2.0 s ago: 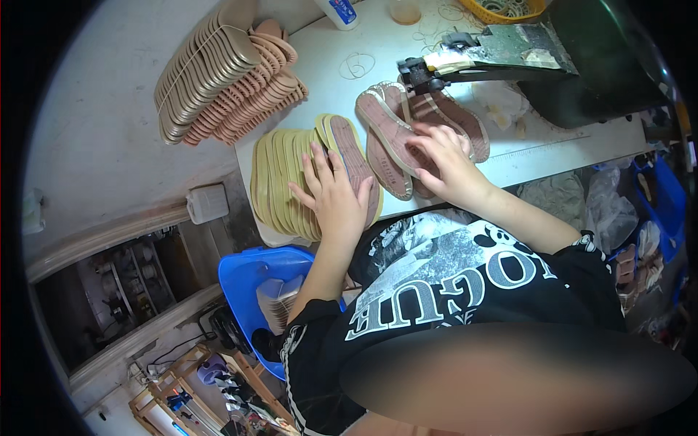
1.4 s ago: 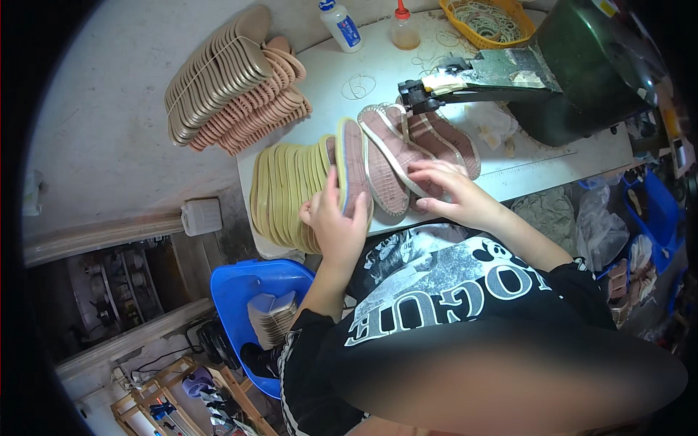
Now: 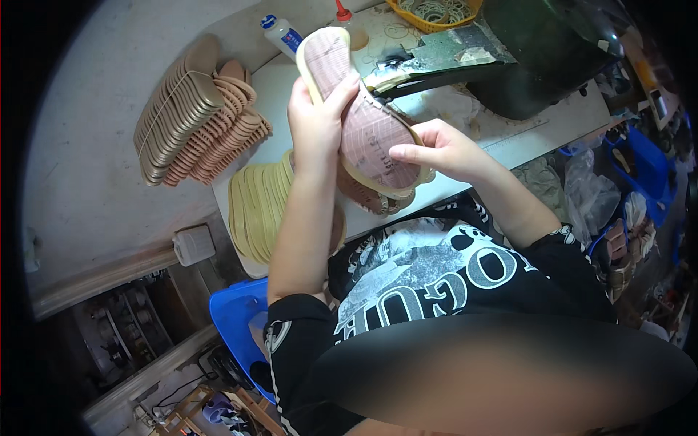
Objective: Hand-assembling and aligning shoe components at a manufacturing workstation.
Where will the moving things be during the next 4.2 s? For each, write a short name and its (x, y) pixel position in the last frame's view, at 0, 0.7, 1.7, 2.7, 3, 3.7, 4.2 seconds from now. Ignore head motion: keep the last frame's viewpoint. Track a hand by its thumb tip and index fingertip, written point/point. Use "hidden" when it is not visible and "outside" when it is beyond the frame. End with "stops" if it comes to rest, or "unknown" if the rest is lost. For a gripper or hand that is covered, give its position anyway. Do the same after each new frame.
pink insole with folded-over trim: (360, 118) (376, 95) (340, 91) (395, 123) (394, 105) (369, 71) (353, 80)
left hand: (348, 77)/(338, 72) (349, 48)/(344, 63) (365, 73)/(341, 78) (382, 89)/(367, 118) (369, 74)/(355, 104) (341, 42)/(313, 72) (368, 75)/(351, 73)
right hand: (394, 152)/(385, 155) (408, 128)/(394, 136) (391, 79)/(369, 94) (399, 103)/(393, 110) (409, 120)/(401, 126) (400, 99)/(380, 116) (394, 76)/(376, 98)

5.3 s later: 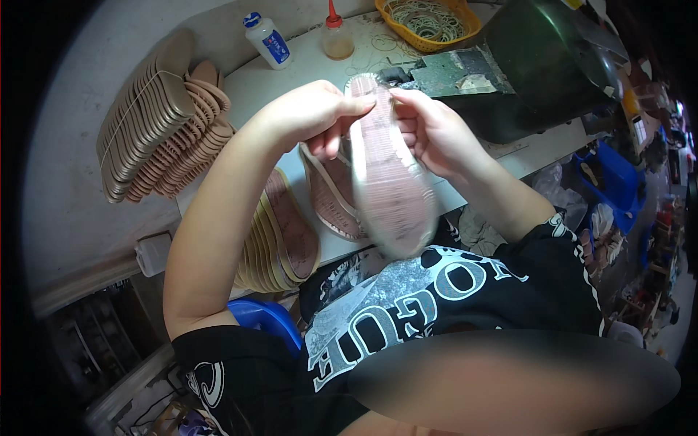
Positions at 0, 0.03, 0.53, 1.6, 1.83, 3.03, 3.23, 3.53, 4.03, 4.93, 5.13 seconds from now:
pink insole with folded-over trim: (385, 163) (394, 158) (384, 125) (342, 270) (328, 252) (313, 192) (326, 200) stops
pink insole with folded-over trim: (292, 223) (292, 223) (292, 223) (292, 223) (292, 223) (300, 210) (300, 210) (290, 215) (336, 192) (360, 131) (365, 120)
left hand: (375, 102)/(351, 136) (375, 102)/(350, 136) (356, 70)/(331, 104) (337, 207)/(360, 196) (314, 196)/(332, 184) (300, 227)/(283, 208) (308, 230)/(285, 207) (293, 231)/(273, 209) (320, 170)/(321, 151) (349, 78)/(335, 80) (347, 67)/(333, 74)
right hand: (393, 91)/(380, 117) (397, 95)/(383, 118) (412, 120)/(396, 136) (352, 234)/(356, 245) (343, 208)/(347, 225) (347, 211)/(335, 197) (346, 213)/(334, 198) (350, 228)/(338, 210) (358, 203)/(343, 207) (390, 153)/(372, 150) (400, 149)/(382, 148)

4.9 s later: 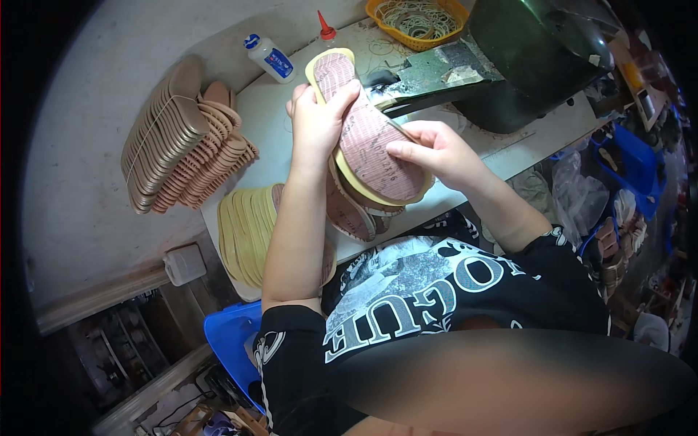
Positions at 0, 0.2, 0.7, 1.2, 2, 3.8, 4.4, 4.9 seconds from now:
pink insole with folded-over trim: (365, 133) (371, 121) (357, 112) (336, 103) (331, 157) (357, 93) (339, 96) (328, 150)
left hand: (349, 85)/(338, 87) (347, 73)/(337, 82) (357, 100)/(348, 64) (352, 102)/(334, 98) (353, 107)/(331, 119) (345, 82)/(337, 53) (361, 101)/(343, 96) (367, 101)/(352, 115)
right hand: (391, 151)/(376, 150) (399, 146)/(384, 147) (369, 130)/(356, 137) (372, 112)/(352, 125) (378, 92)/(361, 105) (378, 122)/(364, 125) (379, 100)/(360, 121) (380, 95)/(364, 114)

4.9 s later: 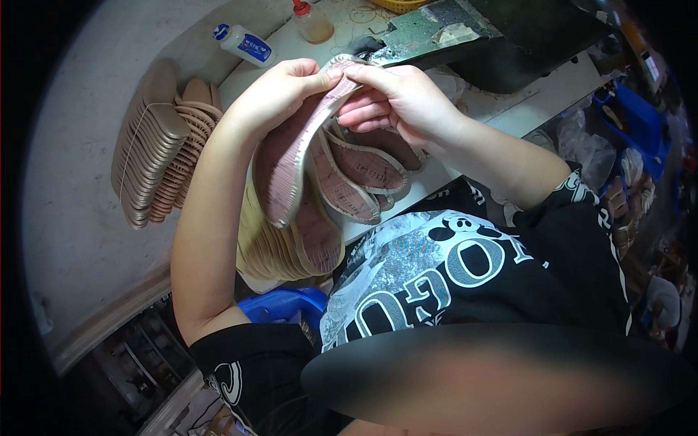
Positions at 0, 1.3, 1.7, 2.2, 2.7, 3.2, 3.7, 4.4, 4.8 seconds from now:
pink insole with folded-over trim: (300, 136) (366, 109) (304, 174) (308, 168) (307, 147) (301, 135) (315, 134) (368, 120) (338, 109)
left hand: (343, 75)/(329, 92) (333, 49)/(305, 87) (265, 153)/(281, 159) (307, 164)/(309, 162) (299, 150)/(301, 141) (297, 137)/(294, 122) (311, 124)/(309, 126) (332, 81)/(320, 95) (296, 72)/(289, 79)
right hand: (354, 67)/(341, 89) (384, 97)/(375, 117) (326, 197)/(326, 197) (346, 166)/(351, 162) (340, 126)/(346, 112) (342, 137)/(359, 119) (346, 128)/(349, 120) (397, 148)/(386, 146) (348, 117)/(340, 119)

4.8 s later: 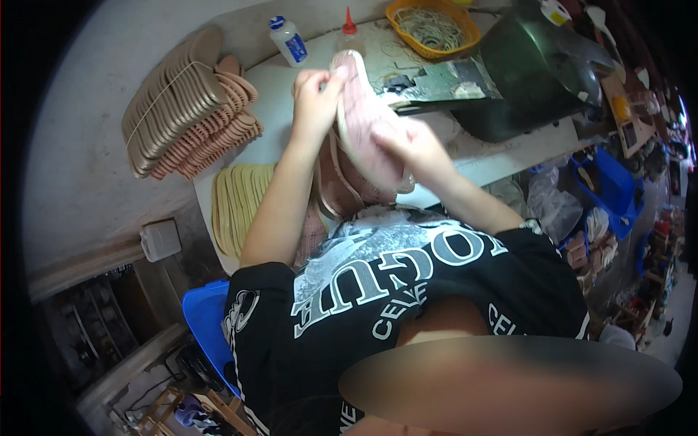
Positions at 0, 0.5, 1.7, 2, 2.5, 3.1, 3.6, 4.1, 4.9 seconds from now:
pink insole with folded-over trim: (365, 122) (340, 153) hidden hidden (354, 163) stops
pink insole with folded-over trim: (311, 231) (302, 207) (382, 119) (381, 112) (401, 106) (403, 94) (389, 81) (378, 100) (420, 138)
left hand: (338, 79)/(327, 83) (315, 220)/(296, 203) (374, 118)/(370, 107) (377, 109)/(360, 98) (385, 76)/(362, 73) (387, 83)/(372, 55) (376, 95)/(356, 84) (371, 94)/(354, 101) (387, 108)/(372, 124)
right hand: (379, 131)/(368, 131) (366, 187)/(374, 168) (383, 150)/(377, 159) (375, 150)/(377, 158) (412, 146)/(398, 142) (399, 132)/(384, 141) (403, 117)/(384, 120) (406, 105)/(389, 121) (408, 131)/(401, 138)

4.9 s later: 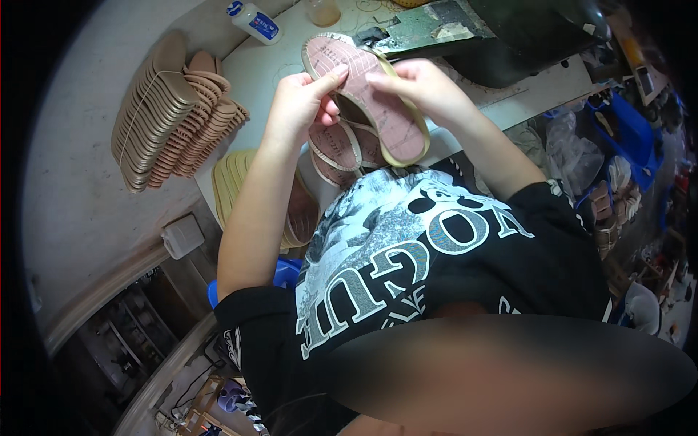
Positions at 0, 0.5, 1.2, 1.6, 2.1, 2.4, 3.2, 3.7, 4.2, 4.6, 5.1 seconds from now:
pink insole with folded-over trim: (369, 96) (355, 74) (325, 61) (311, 83) (304, 113) (386, 113) (341, 81) (309, 147) (305, 150) hidden hidden
pink insole with yellow trim: (301, 213) (301, 213) (301, 213) (301, 213) (301, 213) (301, 213) (301, 213) (301, 213) (286, 182) (263, 138) (324, 85)
left hand: (348, 71)/(338, 90) (326, 39)/(314, 65) (344, 61)/(324, 54) (343, 68)/(326, 73) (340, 60)/(331, 75) (349, 61)/(337, 90) (305, 43)/(304, 69) (304, 198)/(276, 177) (299, 199)/(277, 167) (274, 147)/(259, 126) (336, 90)/(326, 69)
right hand: (375, 90)/(374, 98) (382, 117)/(374, 128) (370, 63)/(353, 81) (370, 57)/(352, 76) (359, 50)/(347, 66) (361, 51)/(355, 63) (356, 95)/(347, 100) (337, 150)/(329, 124) (346, 158)/(339, 144) (300, 157)/(291, 141) (350, 113)/(358, 119)

